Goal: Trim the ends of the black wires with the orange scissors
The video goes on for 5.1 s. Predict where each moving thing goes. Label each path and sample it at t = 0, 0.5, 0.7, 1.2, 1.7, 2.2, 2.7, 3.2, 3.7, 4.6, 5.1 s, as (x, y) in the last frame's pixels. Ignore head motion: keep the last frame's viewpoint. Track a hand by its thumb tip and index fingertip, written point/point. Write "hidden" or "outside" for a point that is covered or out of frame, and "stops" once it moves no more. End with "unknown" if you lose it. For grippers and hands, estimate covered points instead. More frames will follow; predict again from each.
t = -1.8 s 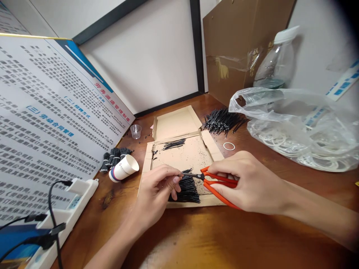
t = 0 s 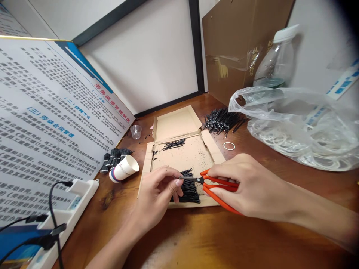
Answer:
orange-handled scissors: (210, 184) (210, 184) (210, 182) (213, 169) (213, 158) (213, 162) (213, 163) (211, 170) (209, 176) (208, 180) (208, 180)
short black wire: (183, 179) (183, 179) (183, 178) (173, 170) (176, 141) hidden hidden hidden hidden hidden hidden
short black wire: hidden hidden hidden hidden hidden (176, 176) (178, 171) (175, 167) (180, 170) (180, 173) (180, 173)
left hand: (181, 180)/(183, 182) (181, 179)/(183, 182) (181, 179)/(183, 182) (176, 169)/(177, 173) (174, 145)/(177, 146) (174, 174)/(177, 178) (172, 171)/(175, 173) (172, 172)/(177, 173) (175, 172)/(180, 178) (179, 175)/(183, 183) (180, 175)/(185, 182)
right hand: (210, 185)/(218, 191) (210, 184)/(217, 192) (210, 183)/(218, 190) (211, 168)/(214, 172) (211, 160)/(219, 168) (213, 162)/(217, 168) (212, 164)/(219, 171) (210, 170)/(215, 175) (208, 177)/(209, 179) (206, 181)/(209, 185) (208, 180)/(210, 186)

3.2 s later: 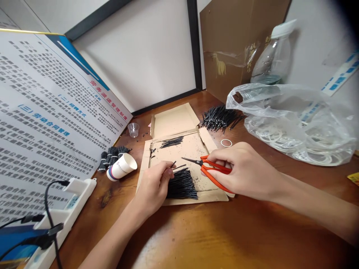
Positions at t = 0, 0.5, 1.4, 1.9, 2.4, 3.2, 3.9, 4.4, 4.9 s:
orange-handled scissors: (208, 167) (207, 173) (205, 177) (205, 177) (206, 175) (209, 174) (208, 178) stops
short black wire: (173, 164) (178, 168) (177, 171) (177, 171) (178, 169) (180, 169) (179, 172) stops
left hand: (170, 169)/(175, 170) (172, 170)/(177, 175) (177, 172)/(181, 180) (177, 172)/(183, 180) (177, 173)/(182, 180) (178, 173)/(184, 176) (178, 174)/(181, 182) stops
right hand: (207, 167)/(212, 172) (205, 174)/(206, 176) (203, 178)/(206, 181) (205, 177)/(208, 183) (205, 176)/(208, 181) (206, 173)/(210, 179) (206, 179)/(215, 187) (207, 175)/(212, 181) (206, 179)/(213, 186)

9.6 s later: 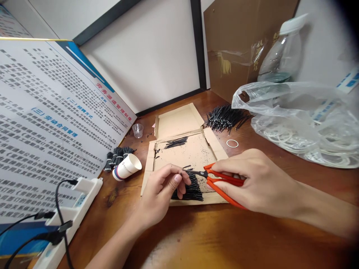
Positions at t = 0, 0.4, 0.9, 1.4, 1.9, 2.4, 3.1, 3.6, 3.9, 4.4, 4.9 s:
orange-handled scissors: (214, 178) (214, 179) (214, 178) (214, 177) (214, 172) (222, 149) (221, 150) (217, 156) (216, 157) (215, 163) (215, 169)
short black wire: (183, 172) (184, 174) (185, 173) (185, 173) (183, 169) (178, 140) hidden hidden hidden hidden hidden
short black wire: hidden hidden hidden hidden hidden hidden (184, 168) (184, 168) (184, 168) (178, 159) (186, 163)
left hand: (182, 175)/(188, 181) (183, 175)/(188, 182) (184, 175)/(189, 181) (184, 175)/(189, 182) (180, 173)/(184, 175) (174, 142)/(177, 144) (175, 159)/(177, 161) (178, 164)/(181, 168) (180, 165)/(182, 170) (177, 159)/(182, 160) (183, 164)/(187, 168)
right hand: (213, 179)/(218, 185) (214, 180)/(216, 186) (214, 179)/(216, 184) (213, 177)/(217, 184) (214, 169)/(219, 178) (218, 149)/(236, 159) (219, 150)/(235, 159) (213, 156)/(218, 159) (213, 157)/(220, 163) (213, 163)/(217, 167) (212, 169)/(221, 175)

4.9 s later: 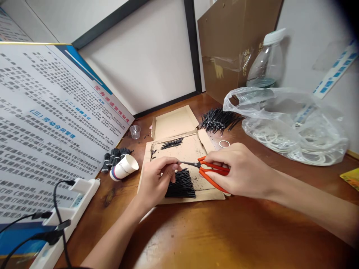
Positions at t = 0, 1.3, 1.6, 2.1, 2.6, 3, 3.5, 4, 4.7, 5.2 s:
orange-handled scissors: (206, 168) (206, 169) (206, 168) (206, 169) (205, 170) (205, 170) (207, 156) (209, 153) (209, 154) (207, 165)
short black wire: (178, 162) (180, 165) (178, 164) (180, 164) (179, 164) (179, 165) (169, 147) hidden hidden hidden
short black wire: hidden hidden hidden hidden hidden hidden hidden hidden (180, 172) (178, 162)
left hand: (176, 164)/(180, 168) (177, 165)/(181, 169) (177, 166)/(180, 169) (176, 165)/(181, 168) (176, 166)/(182, 169) (176, 166)/(183, 168) (168, 149)/(171, 152) (175, 160)/(176, 161) (176, 171)/(180, 175) (178, 165)/(179, 169)
right hand: (203, 168)/(212, 173) (206, 166)/(218, 177) (205, 168)/(208, 173) (205, 167)/(211, 174) (205, 168)/(213, 176) (204, 169)/(205, 173) (207, 155)/(213, 162) (210, 152)/(217, 159) (210, 155)/(215, 161) (205, 165)/(209, 169)

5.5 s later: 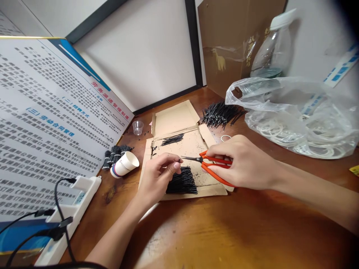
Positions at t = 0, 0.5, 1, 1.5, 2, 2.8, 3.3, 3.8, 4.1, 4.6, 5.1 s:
orange-handled scissors: (208, 162) (207, 165) (207, 165) (211, 148) (210, 149) (208, 161) (209, 161) (208, 163) stops
short black wire: (180, 159) (181, 161) (181, 161) (176, 136) hidden hidden hidden hidden hidden hidden hidden
short black wire: hidden hidden hidden hidden (178, 166) (179, 157) (181, 157) (181, 158) stops
left hand: (179, 163)/(182, 165) (180, 163)/(181, 167) (180, 164)/(181, 166) (173, 135)/(175, 139) (175, 164)/(179, 167) (178, 159)/(182, 162) (182, 160)/(182, 164) stops
right hand: (205, 163)/(210, 168) (204, 164)/(210, 172) (205, 163)/(215, 172) (206, 147)/(215, 154) (206, 150)/(211, 154) (203, 161)/(208, 164) (206, 160)/(208, 163) (205, 163)/(208, 166) (206, 164)/(210, 170) stops

